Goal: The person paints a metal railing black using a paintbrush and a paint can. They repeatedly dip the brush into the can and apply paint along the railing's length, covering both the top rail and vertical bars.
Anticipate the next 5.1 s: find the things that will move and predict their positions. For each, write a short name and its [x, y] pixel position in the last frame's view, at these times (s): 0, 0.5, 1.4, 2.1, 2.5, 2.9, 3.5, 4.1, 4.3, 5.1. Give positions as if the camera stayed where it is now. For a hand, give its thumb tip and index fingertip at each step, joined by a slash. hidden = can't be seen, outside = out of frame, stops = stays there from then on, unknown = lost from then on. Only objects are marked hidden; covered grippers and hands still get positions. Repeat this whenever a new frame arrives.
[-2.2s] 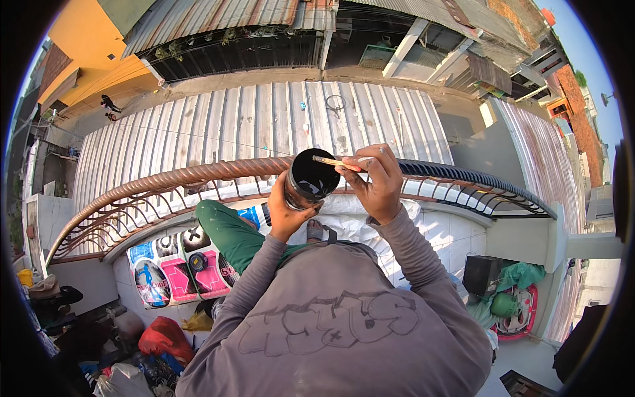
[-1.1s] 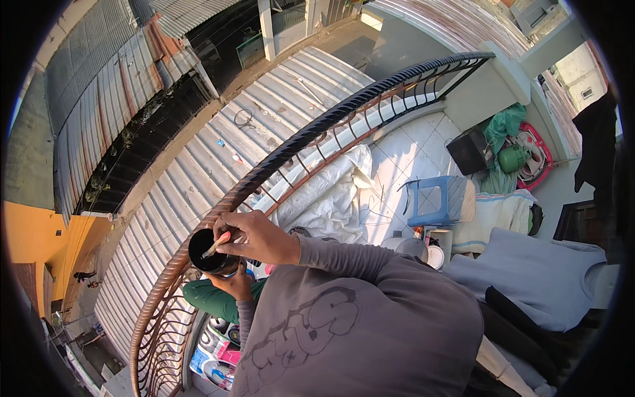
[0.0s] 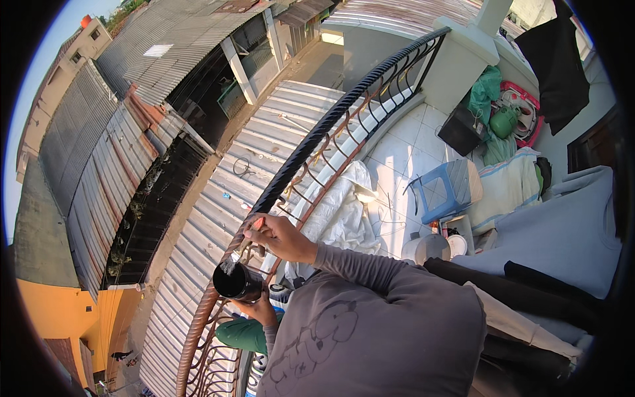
black paint can: [238, 282] [241, 285] [249, 280] [251, 278] [245, 278] [253, 274] [246, 264] [243, 266] [245, 273] [205, 278]
wooden paintbrush with orange tip: [243, 244] [242, 246] [259, 236] [251, 238] [245, 239] [252, 239] [251, 221] [243, 232] [238, 246] [248, 193]
left hand: [263, 285]/[226, 287] [267, 286]/[230, 290] [273, 283]/[241, 286] [276, 282]/[243, 281] [271, 281]/[238, 281] [278, 280]/[243, 278] [270, 274]/[228, 277] [267, 276]/[226, 282] [268, 280]/[229, 285] [228, 282]/[196, 288]
right hand: [248, 236]/[249, 235] [247, 232]/[249, 231] [263, 222]/[263, 219] [258, 222]/[257, 221] [250, 222]/[250, 220] [261, 218]/[260, 219] [256, 199]/[254, 198] [243, 216]/[243, 214] [241, 229]/[240, 227] [247, 179]/[247, 176]

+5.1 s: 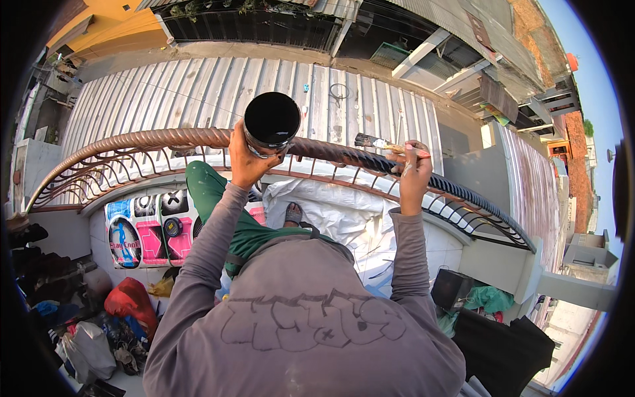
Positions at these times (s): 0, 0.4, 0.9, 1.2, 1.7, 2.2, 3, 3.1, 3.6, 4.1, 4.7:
black paint can: [271, 124] [254, 107] [253, 115] [252, 117] [243, 124] [233, 137] [215, 149] [218, 138] [219, 115] [211, 98] [206, 95]
wooden paintbrush with orange tip: [392, 147] [360, 147] [369, 142] [359, 137] [367, 139] [401, 162] [386, 140] [375, 134] [380, 168] [338, 176] [316, 176]
left hand: [278, 153]/[252, 119] [263, 137]/[237, 104] [268, 139]/[233, 107] [266, 137]/[230, 109] [260, 148]/[223, 122] [247, 156]/[230, 138] [240, 170]/[236, 159] [244, 161]/[234, 144] [242, 140]/[224, 126] [238, 116]/[209, 97] [234, 112]/[206, 94]
right hand: [409, 144]/[406, 140] [367, 150]/[368, 146] [374, 134]/[376, 135] [366, 131]/[368, 134] [371, 127]/[373, 127] [406, 153]/[406, 155] [392, 134]/[391, 136] [382, 132]/[382, 132] [385, 180]/[388, 175] [332, 189]/[336, 186] [310, 194]/[318, 184]

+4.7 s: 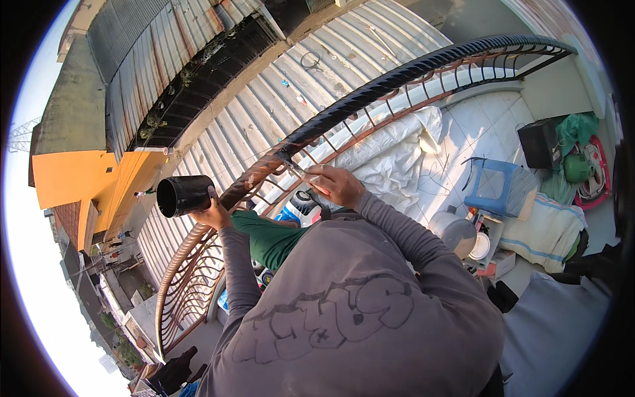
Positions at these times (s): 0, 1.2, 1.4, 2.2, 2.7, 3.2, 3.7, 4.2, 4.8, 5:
wooden paintbrush with orange tip: [302, 174] [362, 137] [304, 170] [325, 159] [336, 147] [342, 153] [347, 151] [354, 149] [344, 152] [319, 160]
right hand: [312, 189]/[307, 179] [361, 143]/[365, 142] [312, 182]/[312, 176] [327, 163]/[326, 156] [340, 148]/[339, 144] [348, 162]/[348, 154] [351, 157]/[349, 152] [358, 153]/[359, 148] [353, 164]/[354, 157] [331, 172]/[330, 163]

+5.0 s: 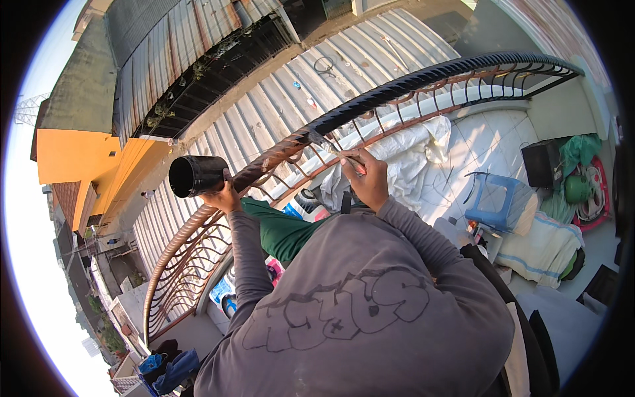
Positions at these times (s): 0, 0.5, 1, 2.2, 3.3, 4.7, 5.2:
black paint can: [197, 176] [201, 173] [207, 171] [210, 170] [219, 163] [222, 153] [217, 159]
wooden paintbrush with orange tip: [334, 151] [334, 147] [330, 146] [324, 142] [298, 112] [318, 134] [322, 138]
left hand: [226, 169]/[199, 174] [231, 170]/[199, 173] [236, 170]/[201, 174] [240, 172]/[211, 174] [246, 169]/[215, 172] [247, 164]/[209, 170] [245, 166]/[209, 170]
right hand: [345, 164]/[345, 155] [343, 160]/[336, 146] [346, 159]/[339, 150] [341, 160]/[342, 152] [290, 107]/[299, 103] [315, 135]/[322, 128] [327, 143]/[330, 137]

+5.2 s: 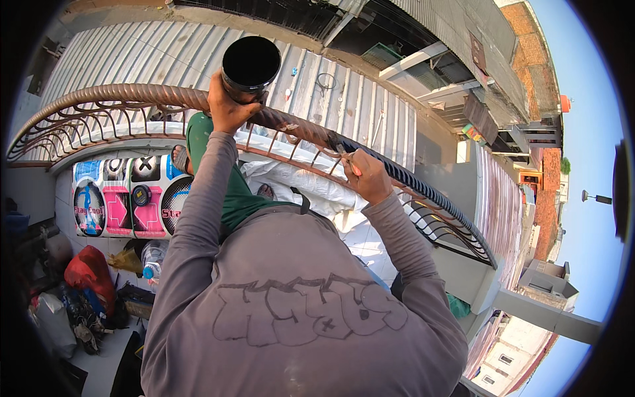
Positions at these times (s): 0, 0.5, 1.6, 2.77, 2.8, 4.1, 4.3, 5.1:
black paint can: [249, 69] [236, 66] [222, 82] [252, 101] [256, 95] [252, 69] [250, 68] [227, 68]
wooden paintbrush with orange tip: [345, 156] [347, 111] [331, 122] [344, 118] [343, 113] [343, 174] [330, 158] [328, 183]
left hand: [259, 102]/[230, 68] [252, 99]/[226, 73] [240, 110]/[224, 90] [262, 123]/[230, 90] [266, 120]/[229, 86] [260, 103]/[230, 68] [261, 102]/[230, 67] [246, 100]/[220, 73]
right hand: [344, 162]/[353, 163] [346, 112]/[355, 117] [329, 116]/[336, 117] [354, 113]/[353, 121] [353, 108]/[350, 115] [336, 181]/[337, 174] [326, 170]/[326, 162] [321, 195]/[325, 191]

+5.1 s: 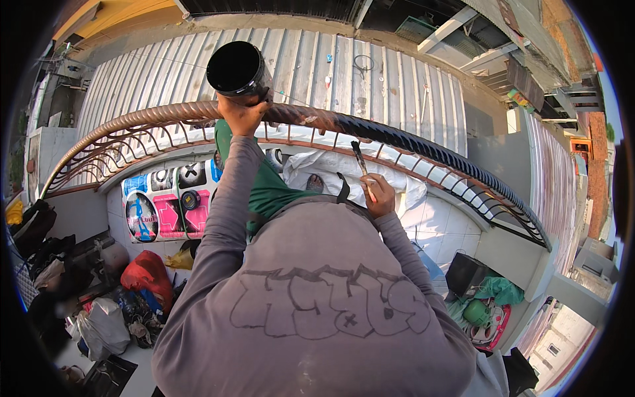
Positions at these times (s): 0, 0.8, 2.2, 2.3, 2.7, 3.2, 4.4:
black paint can: [239, 73] [231, 73] [243, 72] [243, 71] [251, 69] [260, 70] [266, 74]
wooden paintbrush with orange tip: [363, 170] [351, 143] [366, 162] [365, 147] [362, 135] [356, 134] [347, 133]
left hand: [266, 99]/[234, 79] [256, 92]/[225, 75] [273, 97]/[236, 79] [274, 97]/[236, 79] [273, 96]/[238, 79] [275, 91]/[237, 72] [284, 99]/[239, 76]
right hand: [358, 183]/[361, 179] [348, 162]/[350, 154] [367, 162]/[367, 161] [364, 150]/[364, 147] [363, 130]/[364, 135] [355, 115]/[360, 121] [344, 123]/[347, 125]

